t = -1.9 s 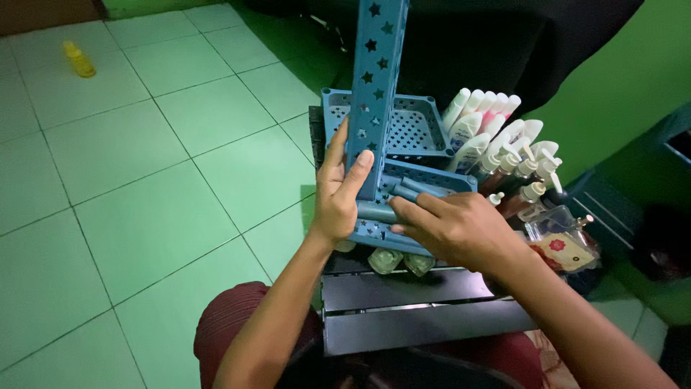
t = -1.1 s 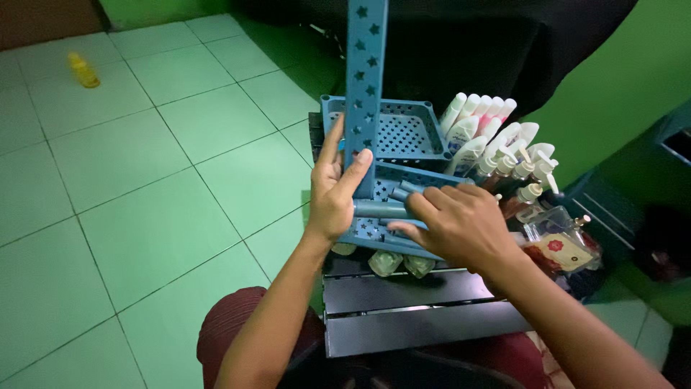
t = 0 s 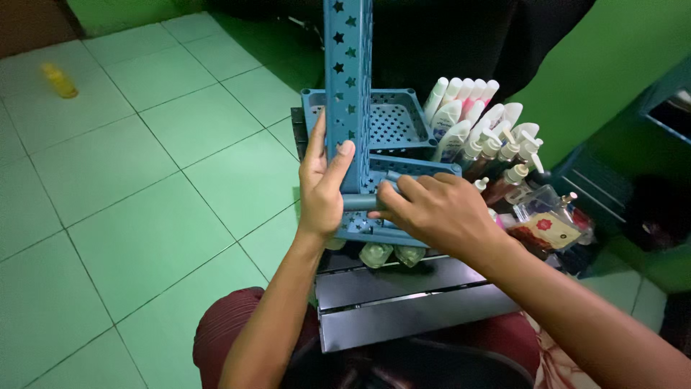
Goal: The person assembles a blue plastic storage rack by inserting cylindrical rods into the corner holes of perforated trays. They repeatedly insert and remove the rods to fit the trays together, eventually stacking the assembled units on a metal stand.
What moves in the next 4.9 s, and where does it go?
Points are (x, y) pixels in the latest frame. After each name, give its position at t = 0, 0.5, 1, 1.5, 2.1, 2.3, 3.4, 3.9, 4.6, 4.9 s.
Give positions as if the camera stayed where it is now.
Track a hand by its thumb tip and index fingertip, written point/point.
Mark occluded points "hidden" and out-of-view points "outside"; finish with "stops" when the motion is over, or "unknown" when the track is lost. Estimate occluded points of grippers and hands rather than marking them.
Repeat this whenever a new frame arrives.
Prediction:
blue star-perforated tray: (348, 86) (344, 84) (350, 104) (362, 101) (380, 92) (365, 100) (342, 101) (334, 95) (349, 105) (360, 101)
blue plastic rod: (373, 202) (377, 201) (308, 182) (313, 157) (277, 128) (259, 84) (220, 67) (210, 66) (240, 64) (261, 58)
blue plastic rod: hidden hidden hidden hidden hidden (408, 183) (412, 184) (429, 184) (422, 136) (429, 126)
left hand: (347, 147)/(334, 104) (348, 148)/(331, 102) (292, 136)/(316, 125) (258, 142)/(302, 123) (377, 170)/(367, 150) (351, 167)/(325, 134) (310, 156)/(295, 124) (304, 154)/(291, 120) (319, 164)/(305, 130) (337, 160)/(324, 132)
right hand: (373, 215)/(389, 190) (381, 217)/(387, 186) (418, 161)/(406, 158) (415, 169)/(398, 172) (398, 176)/(397, 166) (409, 200)/(407, 181) (435, 195)/(433, 190) (437, 195)/(433, 183) (408, 161)/(402, 165) (392, 146)/(401, 159)

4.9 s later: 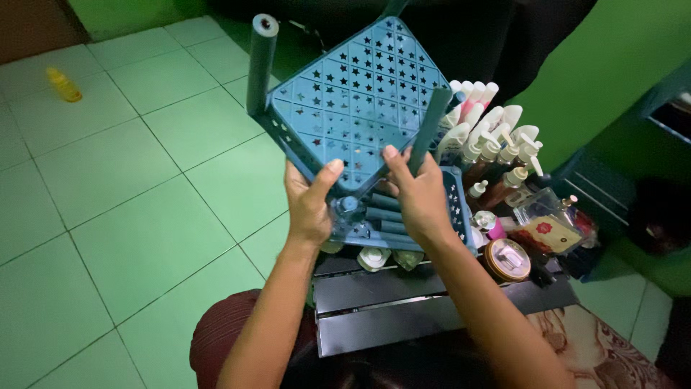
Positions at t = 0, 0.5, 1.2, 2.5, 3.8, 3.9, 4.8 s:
blue star-perforated tray: (358, 106) (365, 107) (352, 105) (322, 91) (338, 120) (344, 117) (357, 95)
blue plastic rod: (260, 65) (259, 78) (266, 49) (287, 25) (408, 51) (418, 55) (445, 43)
blue plastic rod: (428, 130) (436, 125) (414, 134) (386, 193) (370, 204) (370, 203) (383, 193)
left hand: (335, 164)/(323, 136) (311, 162)/(340, 140) (298, 161)/(326, 146) (278, 153)/(320, 157) (294, 163)/(344, 139) (294, 162)/(347, 140) (333, 157)/(353, 156)
right hand: (391, 150)/(400, 163) (397, 143)/(409, 160) (383, 153)/(390, 167) (400, 211)/(412, 190) (385, 216)/(379, 191) (384, 218)/(378, 193) (387, 210)/(393, 186)

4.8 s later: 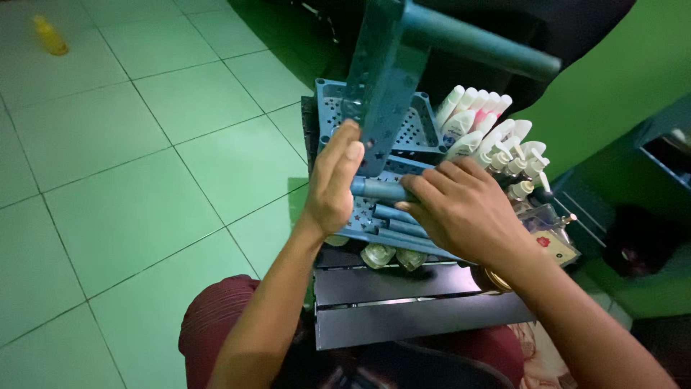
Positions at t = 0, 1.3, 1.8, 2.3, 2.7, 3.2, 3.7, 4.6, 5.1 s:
blue star-perforated tray: (383, 86) (381, 105) (396, 110) (385, 98) (389, 105) (385, 105) (358, 109) (354, 95) (332, 94)
blue plastic rod: (484, 45) (474, 38) (491, 60) (480, 34) (485, 59) (480, 61) (272, 8) hidden hidden
blue plastic rod: (395, 191) (398, 198) (400, 200) (405, 196) (399, 202) (397, 203) (299, 178) (243, 27) (217, 11)
left hand: (350, 148)/(368, 150) (346, 130)/(366, 153) (355, 136)/(384, 149) (347, 132)/(367, 154) (350, 139)/(371, 160) (370, 153)/(385, 146) (269, 120)/(298, 107) (394, 171)/(376, 144) (339, 157)/(318, 117)
right hand: (397, 209)/(406, 185) (393, 216)/(425, 202) (389, 218)/(426, 205) (397, 214)/(433, 199) (388, 221)/(431, 209) (388, 216)/(423, 205) (479, 133)/(466, 134) (433, 169)/(403, 166) (411, 202)/(411, 195)

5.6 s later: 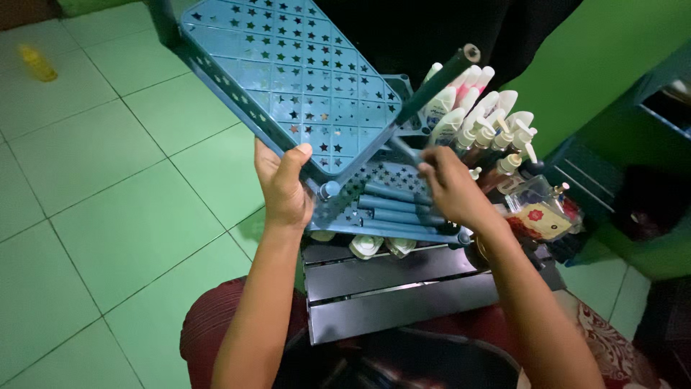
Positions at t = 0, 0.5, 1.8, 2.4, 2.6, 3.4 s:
blue star-perforated tray: (292, 84) (314, 93) (308, 83) (335, 87) (341, 88) (335, 88)
blue plastic rod: (161, 16) (219, 6) hidden hidden hidden hidden
blue plastic rod: (410, 153) (481, 134) (379, 203) (368, 202) (362, 204) (366, 196)
left hand: (305, 150)/(290, 110) (302, 151)/(290, 107) (312, 139)/(318, 115) (301, 139)/(339, 137) (302, 140)/(341, 136) (311, 137)/(340, 142)
right hand: (423, 168)/(425, 160) (437, 143)/(447, 127) (377, 222)/(379, 193) (372, 221)/(368, 193) (372, 218)/(366, 192) (372, 216)/(382, 187)

